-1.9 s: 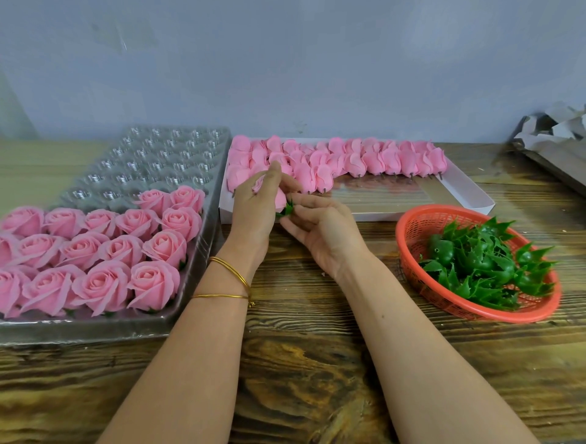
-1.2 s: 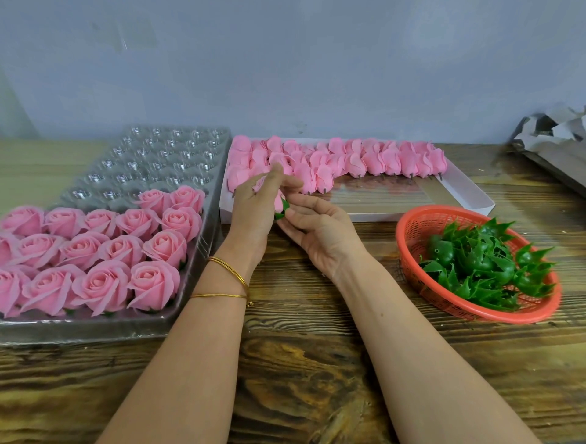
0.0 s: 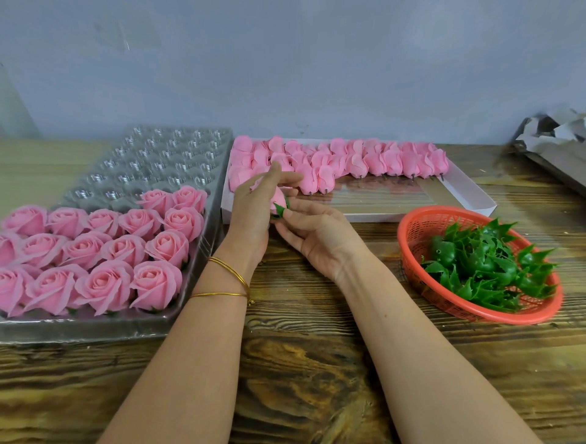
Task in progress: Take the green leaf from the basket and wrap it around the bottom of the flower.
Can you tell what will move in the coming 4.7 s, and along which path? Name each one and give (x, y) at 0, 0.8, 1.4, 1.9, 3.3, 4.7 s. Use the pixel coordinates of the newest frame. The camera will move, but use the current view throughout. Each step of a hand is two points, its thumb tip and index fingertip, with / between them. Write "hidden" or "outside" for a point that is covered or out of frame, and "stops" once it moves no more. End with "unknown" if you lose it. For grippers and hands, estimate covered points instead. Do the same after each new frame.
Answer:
left hand: (279, 162)/(301, 178) (279, 165)/(287, 196) (288, 170)/(305, 177) (284, 172)/(287, 202) (293, 172)/(313, 187) (314, 189)/(311, 194)

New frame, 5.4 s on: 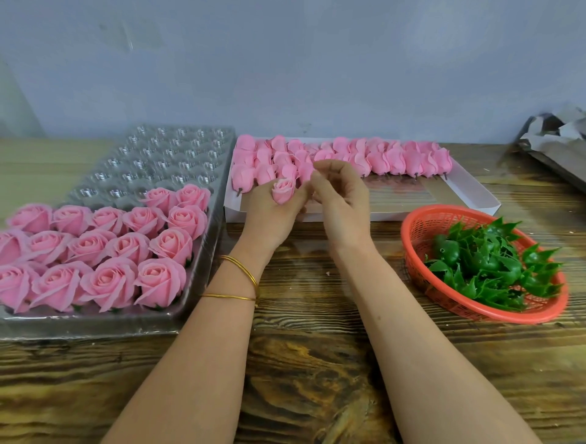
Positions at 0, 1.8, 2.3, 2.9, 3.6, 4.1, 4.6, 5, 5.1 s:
pink rose with green calyx: (284, 190) (301, 199) (307, 206) (302, 217) (304, 204) (298, 201) (297, 207) (302, 197) (300, 196)
left hand: (308, 181)/(312, 193) (308, 210)/(303, 196) (324, 233)/(325, 225) (318, 237)/(316, 231) (319, 224)/(320, 216) (317, 216)/(319, 207) (297, 207)/(305, 214) (300, 193)/(306, 208) (300, 191)/(304, 205)
right hand: (314, 180)/(314, 171) (272, 214)/(273, 193) (301, 169)/(287, 185) (278, 202)/(270, 197) (268, 209)/(262, 194) (305, 173)/(289, 183) (290, 191)/(282, 204) (282, 189)/(272, 183) (280, 186)/(274, 183)

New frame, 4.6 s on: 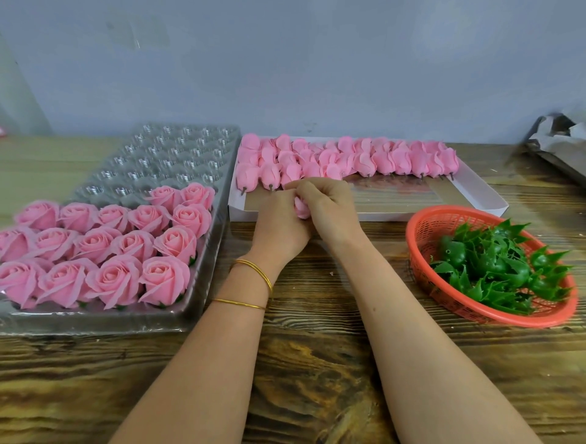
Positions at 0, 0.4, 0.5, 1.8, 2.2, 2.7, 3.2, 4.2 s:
pink rose with green calyx: (301, 207) (306, 196) (304, 196) (299, 200) (295, 196) (288, 192) (295, 194) (301, 194)
left hand: (301, 207)/(309, 214) (305, 193)/(310, 208) (305, 190)/(308, 205) (325, 210)/(324, 198) (324, 206)/(324, 189) (323, 206)/(313, 202) (326, 208)/(329, 202) (305, 196)/(314, 205)
right hand: (295, 190)/(286, 203) (287, 188)/(277, 182) (285, 186)/(279, 182) (296, 190)/(288, 190) (292, 180)/(279, 186) (289, 180)/(269, 187) (300, 178)/(293, 186) (288, 198)/(289, 195)

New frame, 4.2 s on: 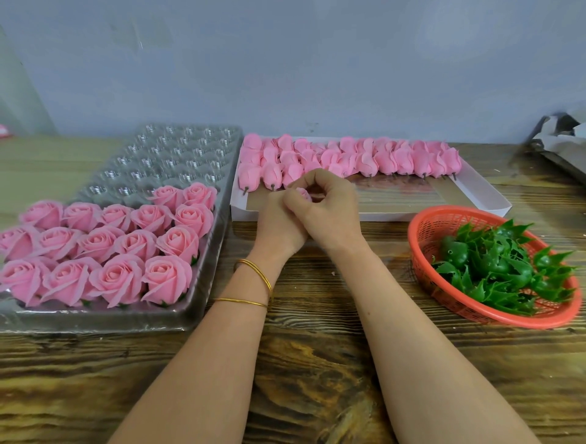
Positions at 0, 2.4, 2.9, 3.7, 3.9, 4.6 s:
pink rose with green calyx: (302, 194) (304, 198) (294, 193) (288, 191) (283, 188) (276, 182)
left hand: (307, 196)/(316, 205) (312, 223)/(306, 199) (329, 206)/(328, 189) (316, 206)/(318, 191) (315, 199)/(320, 181) (312, 181)/(300, 182)
right hand: (290, 198)/(290, 194) (275, 203)/(269, 191) (296, 164)/(276, 185) (302, 190)/(283, 177) (303, 184)/(283, 181) (288, 210)/(277, 196)

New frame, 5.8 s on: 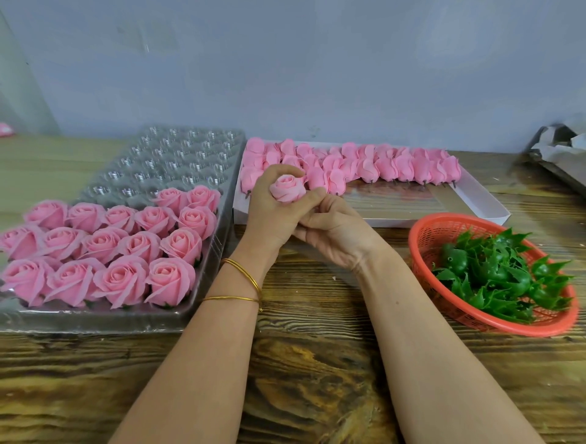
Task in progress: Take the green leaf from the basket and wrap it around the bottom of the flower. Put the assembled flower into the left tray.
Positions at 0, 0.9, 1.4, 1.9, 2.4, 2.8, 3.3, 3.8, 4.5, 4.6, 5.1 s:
pink rose with green calyx: (287, 188) (288, 191) (294, 199) (296, 195) (292, 196) (278, 171) (178, 157) hidden hidden hidden hidden
left hand: (322, 191)/(304, 176) (303, 176)/(302, 165) (304, 194)/(307, 185) (304, 195)/(305, 184) (298, 191)/(298, 189) (280, 160)/(283, 164) (187, 145)/(187, 153) (149, 199)/(138, 203) (147, 195)/(145, 197) (145, 196)/(144, 198) (149, 208)/(152, 202)
right hand: (289, 215)/(276, 194) (299, 207)/(292, 184) (302, 212)/(290, 191) (301, 206)/(305, 190) (299, 205)/(306, 181) (298, 215)/(306, 177) (297, 214)/(302, 180) (299, 214)/(302, 180) (298, 216)/(299, 186) (298, 217)/(298, 189) (298, 216)/(296, 192)

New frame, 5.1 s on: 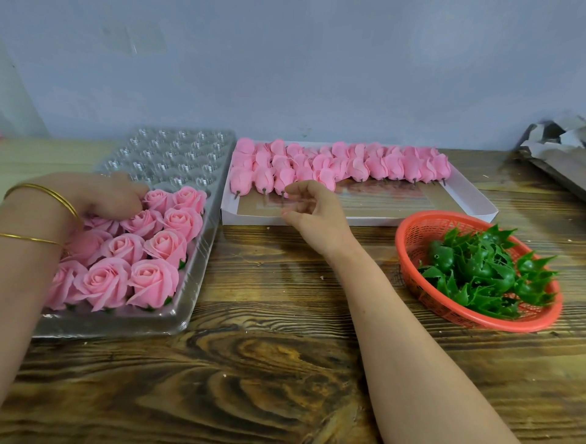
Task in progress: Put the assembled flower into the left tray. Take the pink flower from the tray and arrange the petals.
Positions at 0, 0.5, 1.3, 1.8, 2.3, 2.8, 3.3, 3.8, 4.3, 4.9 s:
pink rose bud: (327, 179) (327, 179) (327, 179) (327, 179) (327, 179) (327, 179) (326, 179) (326, 176) (333, 171) (329, 161)
left hand: (136, 210)/(140, 204) (145, 209)/(151, 201) (123, 150)/(150, 150) (290, 123)/(294, 130) (278, 180)/(283, 187) (272, 185)/(276, 189) stops
right hand: (286, 216)/(284, 192) (286, 216)/(285, 193) (287, 215)/(285, 193) (290, 214)/(288, 195) (315, 197)/(313, 185) (340, 181)/(338, 173) (328, 181)/(346, 177) (323, 184)/(337, 182) (331, 176)/(343, 179) (331, 168)/(334, 176)

